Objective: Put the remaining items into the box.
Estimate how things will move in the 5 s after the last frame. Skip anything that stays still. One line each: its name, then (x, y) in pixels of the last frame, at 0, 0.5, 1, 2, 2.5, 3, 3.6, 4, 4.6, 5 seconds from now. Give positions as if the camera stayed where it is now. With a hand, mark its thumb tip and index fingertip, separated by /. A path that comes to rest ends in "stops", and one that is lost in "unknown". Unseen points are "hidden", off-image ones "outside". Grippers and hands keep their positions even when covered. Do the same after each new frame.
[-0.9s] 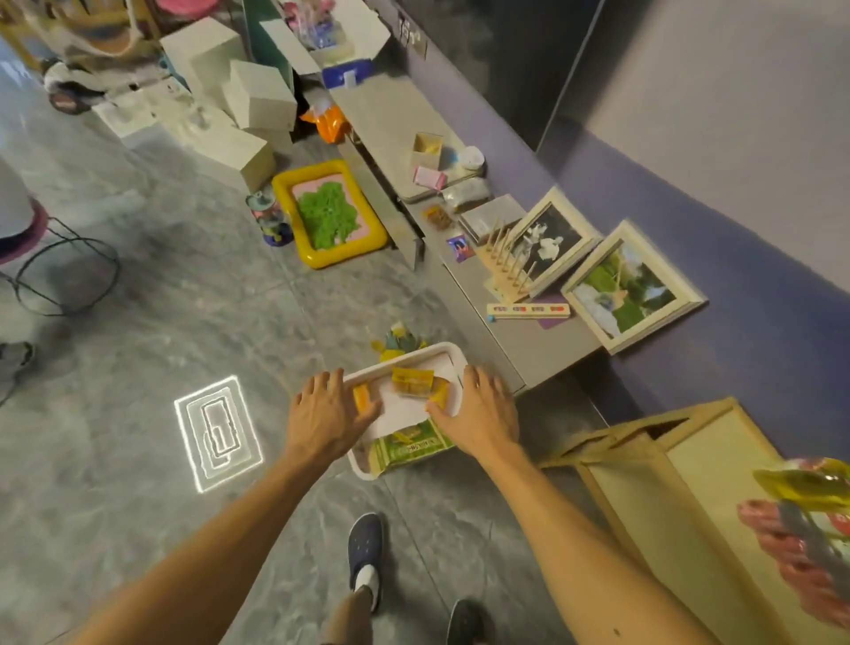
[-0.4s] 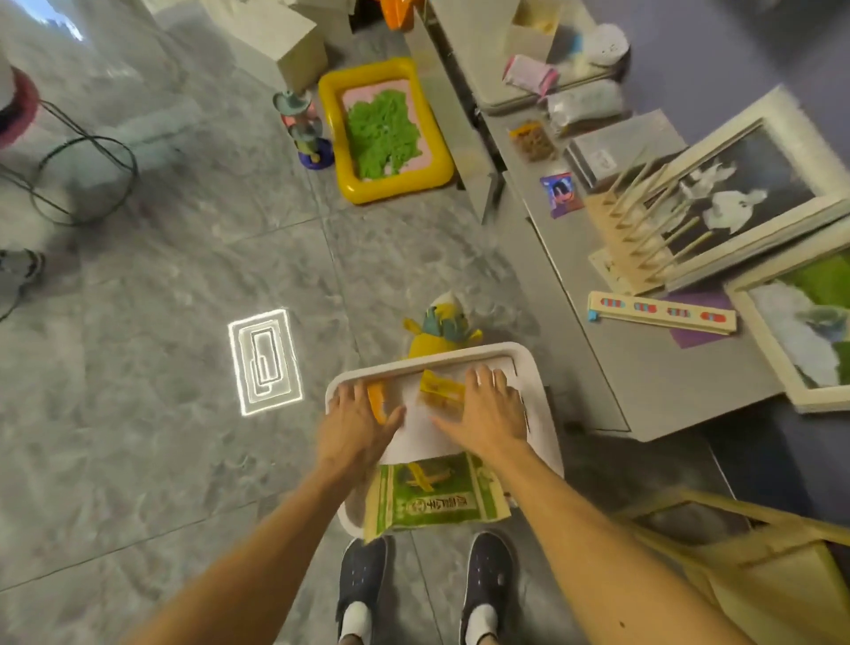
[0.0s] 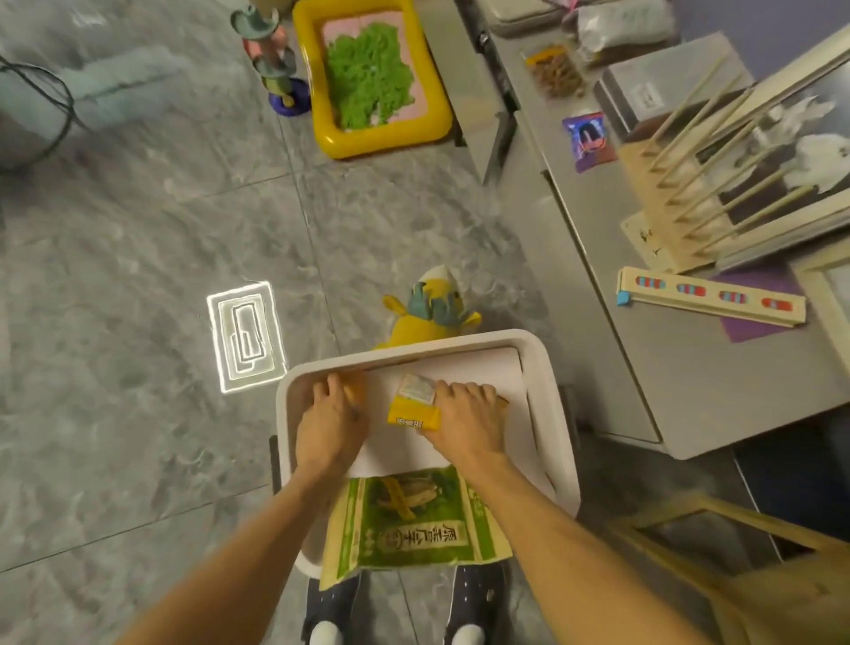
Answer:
small orange snack pack: (353, 388) (340, 305) hidden hidden hidden hidden hidden hidden hidden hidden
yellow snack bag with clear window: (416, 403) (481, 339) hidden hidden hidden hidden hidden hidden hidden hidden
left hand: (358, 415)/(338, 388) (363, 320)/(331, 292) unknown
right hand: (413, 433)/(443, 396) (459, 367)/(515, 360) unknown

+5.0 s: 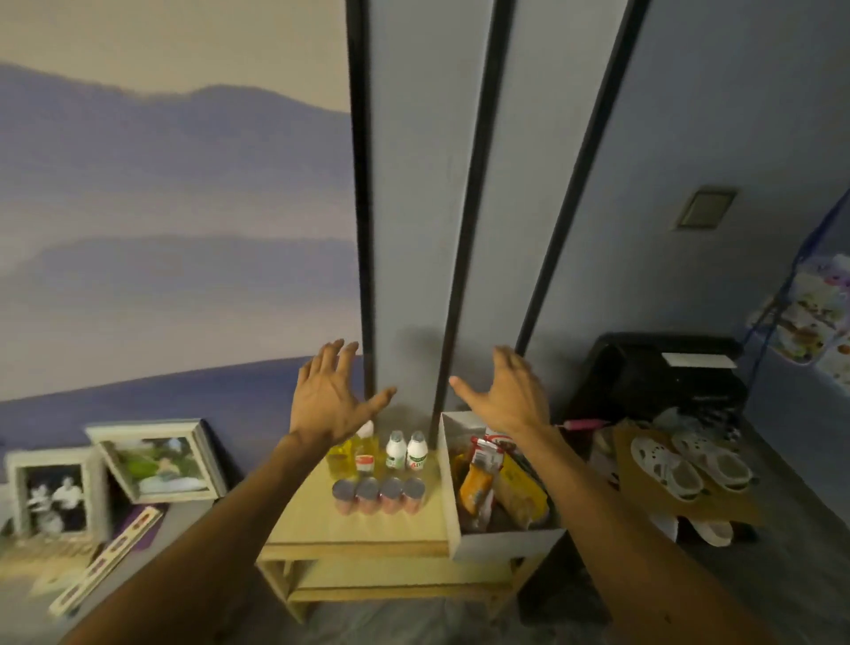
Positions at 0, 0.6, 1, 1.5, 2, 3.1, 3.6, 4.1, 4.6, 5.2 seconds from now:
small orange snack pack: outside outside outside outside outside outside (158, 500) (514, 536) (568, 484) (531, 434)
flat green snack packet: outside outside outside outside outside outside outside (371, 522) (479, 453) (502, 411)
left hand: (396, 381)/(354, 340) outside outside outside outside outside outside (344, 574)/(339, 567) (473, 481)/(469, 471) (491, 430)/(485, 421)
right hand: (450, 376)/(498, 343) (194, 585)/(263, 494) outside/(104, 625) outside outside outside/(26, 513) (147, 532)/(184, 515) (489, 563)/(525, 543) (558, 498)/(577, 501) (524, 439)/(537, 443)

